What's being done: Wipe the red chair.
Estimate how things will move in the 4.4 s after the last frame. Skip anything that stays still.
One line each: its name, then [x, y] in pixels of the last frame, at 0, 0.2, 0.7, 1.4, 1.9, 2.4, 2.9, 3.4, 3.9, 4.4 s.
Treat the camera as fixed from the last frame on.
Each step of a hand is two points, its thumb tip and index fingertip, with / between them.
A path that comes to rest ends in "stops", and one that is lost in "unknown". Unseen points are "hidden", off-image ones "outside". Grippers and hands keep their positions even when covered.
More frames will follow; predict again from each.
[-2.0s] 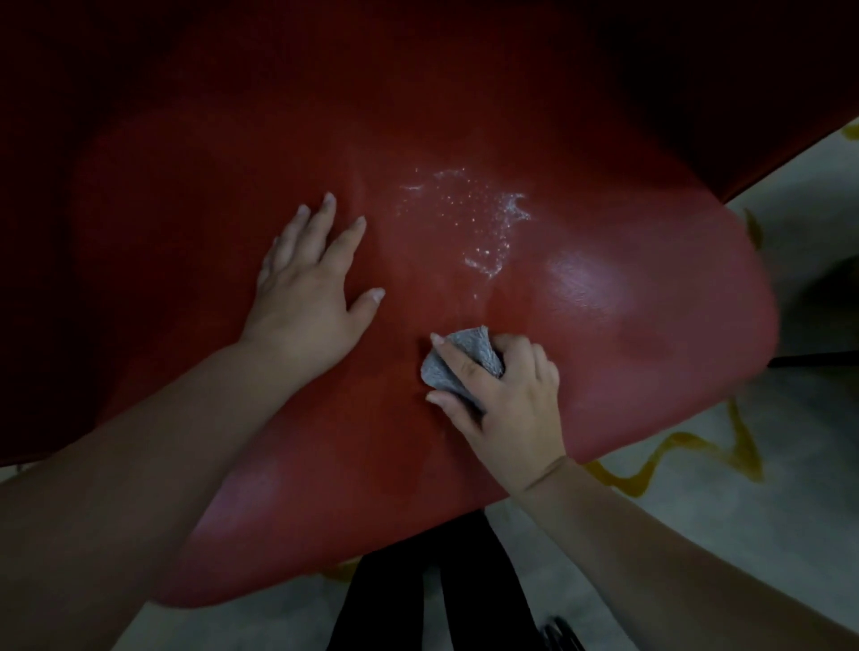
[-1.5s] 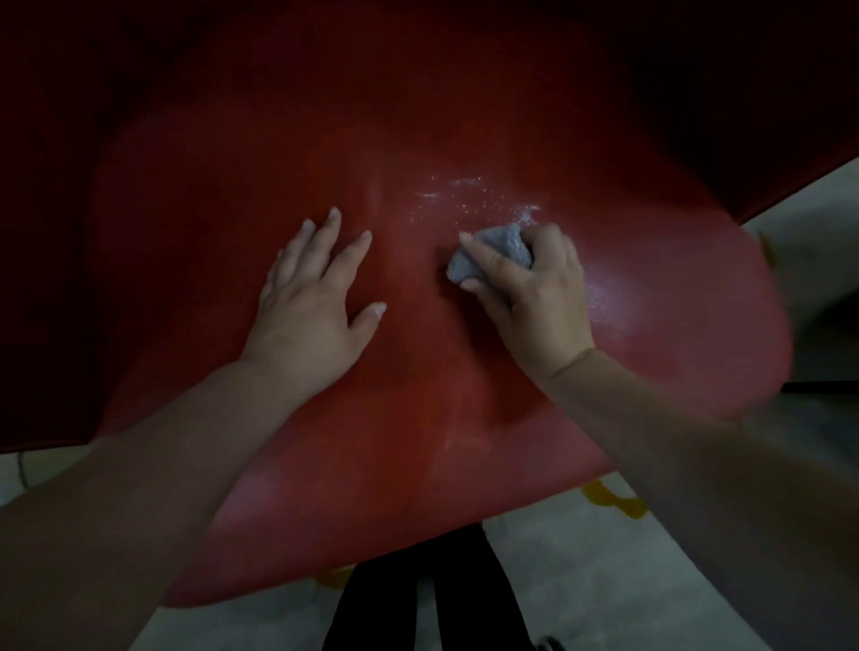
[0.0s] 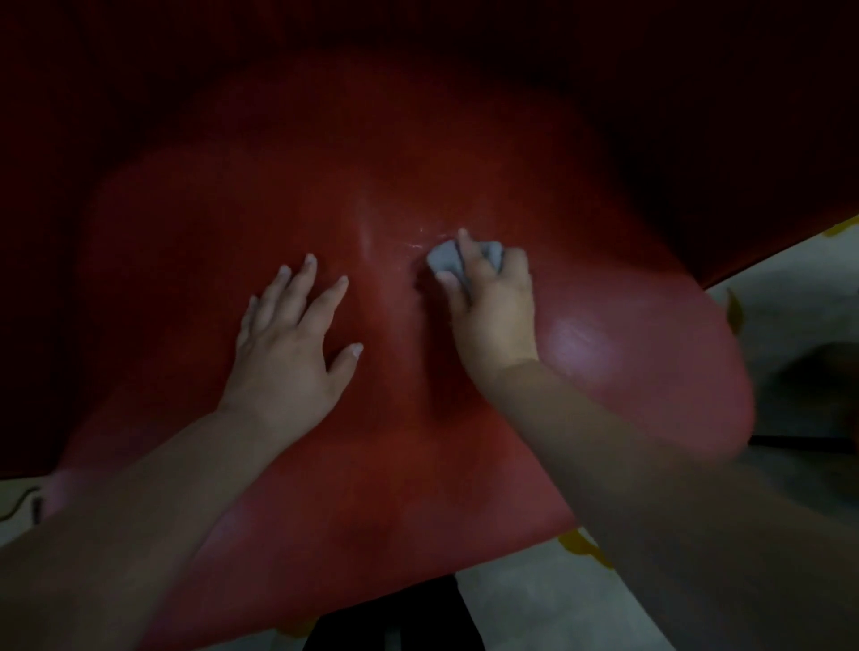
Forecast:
small grey cleaning cloth: [463, 259] [547, 192] [436, 148] [446, 314] [417, 315] [454, 459] outside hidden hidden hidden
left hand: [357, 343]/[341, 272] [358, 342]/[342, 272] [359, 343]/[342, 269] [363, 382]/[341, 308] [356, 413]/[332, 334] [277, 528]/[251, 411] unknown
right hand: [448, 266]/[471, 222] [525, 193]/[563, 164] [419, 176]/[434, 129] [450, 332]/[438, 292] [424, 365]/[401, 325] [460, 507]/[467, 404] unknown

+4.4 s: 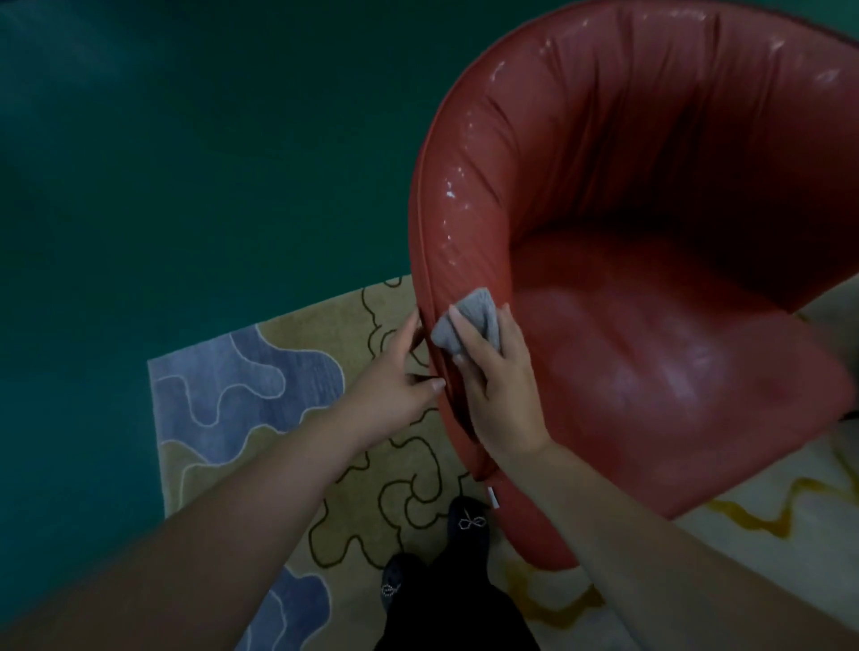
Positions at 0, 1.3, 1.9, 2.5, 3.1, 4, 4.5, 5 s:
small grey cleaning cloth: [467, 323] [452, 139] [474, 90] [500, 64] [535, 46] [612, 16] [680, 7] [717, 3]
left hand: [444, 381]/[427, 296] [461, 271]/[405, 207] [449, 194]/[424, 129] [445, 146]/[451, 86] [482, 87]/[501, 44] [523, 51]/[563, 18] [588, 35]/outside [624, 14]/outside
right hand: [462, 351]/[456, 305] [451, 156]/[432, 131] [473, 105]/[458, 76] [499, 75]/[489, 45] [533, 59]/[526, 30] [596, 29]/[607, 2] [673, 9]/outside [707, 4]/outside

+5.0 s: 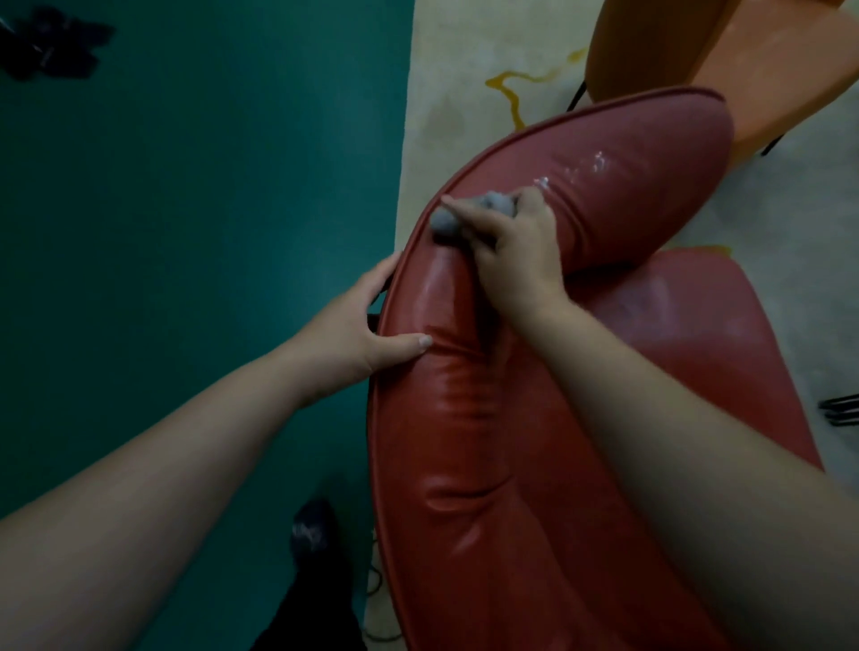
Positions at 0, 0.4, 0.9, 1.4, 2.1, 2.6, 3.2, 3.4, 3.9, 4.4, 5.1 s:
small grey cleaning cloth: [470, 213] [479, 207] [507, 194] [553, 179] [618, 162] [633, 190] [643, 130] [711, 101] [687, 97] [655, 123] [620, 190]
left hand: [433, 342]/[411, 252] [444, 276]/[443, 190] [448, 240]/[469, 157] [506, 177]/[543, 105] [542, 168]/[582, 103] [595, 181]/[622, 91] [602, 169]/[632, 78] [612, 166]/[635, 77] [606, 170]/[619, 84] [602, 169]/[618, 86] [599, 167]/[609, 86]
right hand: [461, 223]/[447, 190] [468, 215]/[462, 182] [500, 205]/[497, 166] [544, 191]/[552, 151] [605, 171]/[626, 139] [620, 196]/[649, 163] [622, 137]/[643, 103] [695, 107]/[715, 76] [676, 104]/[692, 70] [639, 133]/[663, 95] [594, 199]/[630, 153]

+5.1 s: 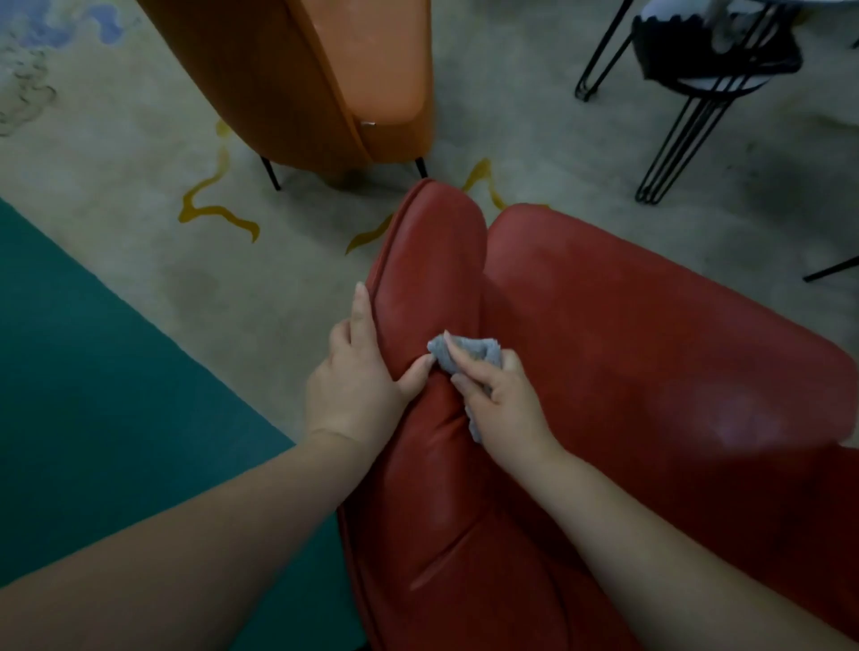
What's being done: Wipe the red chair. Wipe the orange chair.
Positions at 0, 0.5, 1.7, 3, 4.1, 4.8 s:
small grey cleaning cloth: [467, 358] [532, 395] [328, 23] outside outside [359, 23]
left hand: [429, 356]/[352, 282] [407, 370]/[361, 287] [182, 91]/[190, 46] outside outside [371, 49]/[345, 62]
right hand: [452, 374]/[444, 332] [518, 393]/[520, 350] [318, 11]/outside outside outside [367, 25]/[351, 31]

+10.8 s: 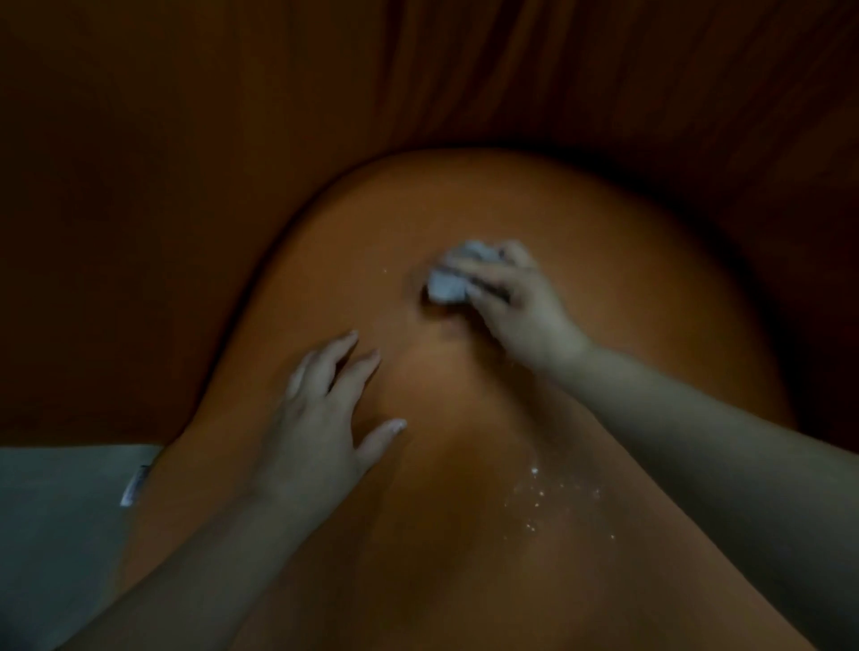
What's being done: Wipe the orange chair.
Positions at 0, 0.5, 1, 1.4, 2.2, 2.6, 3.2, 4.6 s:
small grey cleaning cloth: hidden hidden [598, 295] [606, 370] [637, 454] [468, 485] [477, 514] hidden

